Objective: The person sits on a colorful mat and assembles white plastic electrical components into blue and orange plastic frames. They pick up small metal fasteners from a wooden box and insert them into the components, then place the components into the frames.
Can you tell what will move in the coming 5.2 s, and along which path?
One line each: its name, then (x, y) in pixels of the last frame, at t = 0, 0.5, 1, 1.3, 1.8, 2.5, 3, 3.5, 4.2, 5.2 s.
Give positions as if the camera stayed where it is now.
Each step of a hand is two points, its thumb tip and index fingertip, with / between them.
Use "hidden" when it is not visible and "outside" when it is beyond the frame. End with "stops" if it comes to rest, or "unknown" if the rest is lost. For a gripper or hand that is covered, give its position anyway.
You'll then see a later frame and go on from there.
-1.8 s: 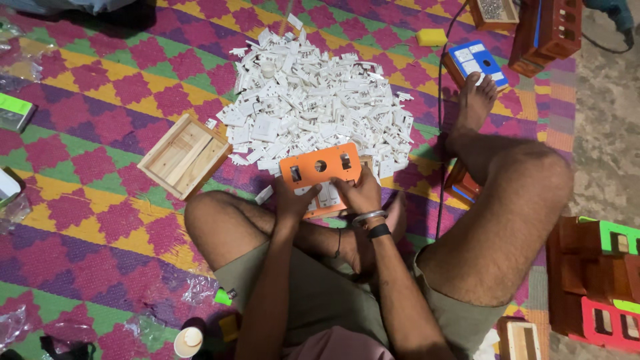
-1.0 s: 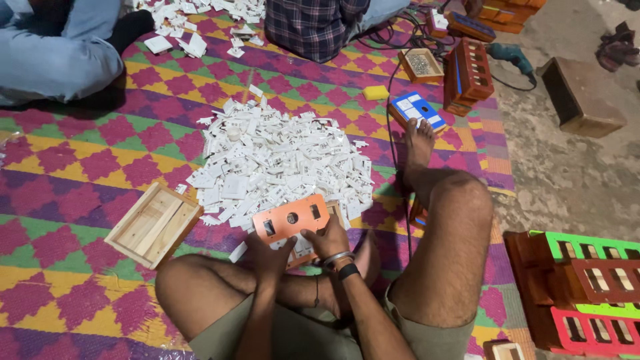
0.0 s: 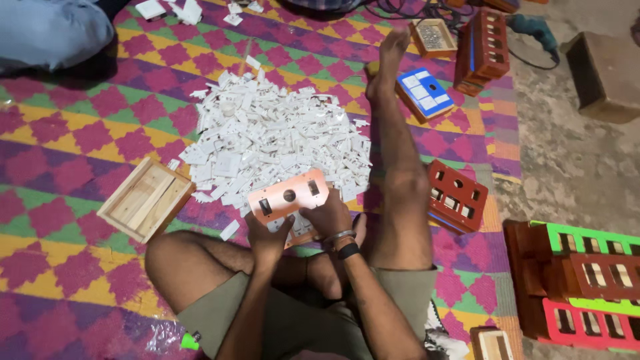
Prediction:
orange faceplate with white sockets: (291, 207) (312, 209) (308, 223) (298, 203) (268, 206) (289, 209) (300, 212) (299, 214) (295, 211) (294, 208)
left hand: (292, 218)/(262, 209) (307, 252)/(289, 213) (306, 253)/(322, 225) (291, 241)/(291, 198) (238, 225)/(250, 199) (263, 212)/(276, 203) (275, 219)/(288, 205) (278, 221)/(292, 208) (270, 217)/(283, 201) (268, 215)/(278, 201)
right hand: (302, 211)/(317, 200) (345, 196)/(336, 189) (337, 188)/(332, 198) (322, 170)/(313, 195) (318, 223)/(321, 219) (324, 210)/(319, 216) (311, 202)/(308, 206) (311, 200)/(307, 206) (302, 206)/(301, 205) (310, 207)/(310, 198)

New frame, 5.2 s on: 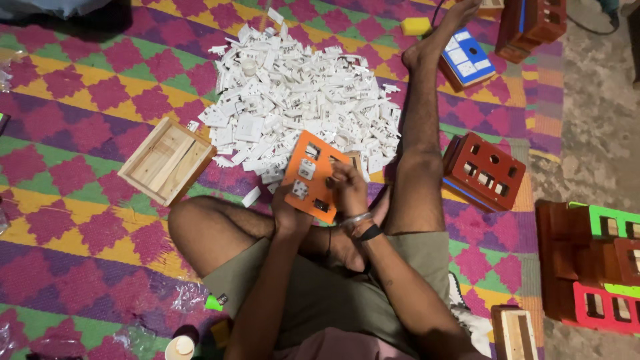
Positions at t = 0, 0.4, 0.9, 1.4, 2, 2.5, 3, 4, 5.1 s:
orange faceplate with white sockets: (318, 177) (297, 168) (304, 172) (308, 173) (322, 178) (324, 181) (322, 179) (317, 172) (300, 170)
left hand: (290, 182)/(301, 169) (268, 182)/(277, 167) (280, 182)/(288, 172) (281, 180)/(289, 170) (297, 181)/(307, 174) (307, 180)/(319, 180) (297, 184)/(307, 174) (290, 180)/(299, 168) (276, 177)/(283, 163)
right hand: (335, 177)/(335, 168) (344, 196)/(346, 193) (341, 194)/(342, 191) (348, 186)/(342, 185) (329, 179)/(326, 181) (329, 178)/(325, 182) (325, 175)/(328, 183) (323, 192)/(318, 179) (339, 192)/(338, 190)

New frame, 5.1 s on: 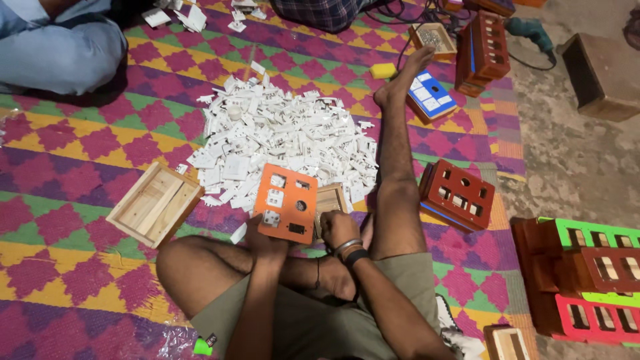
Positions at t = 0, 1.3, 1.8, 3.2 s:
orange faceplate with white sockets: (286, 204) (323, 221) (322, 224) (322, 229)
left hand: (263, 213)/(269, 199) (309, 222)/(322, 214) (310, 219)/(320, 215) (309, 223)/(321, 222)
right hand: (325, 223)/(323, 221) (326, 200)/(326, 200) stops

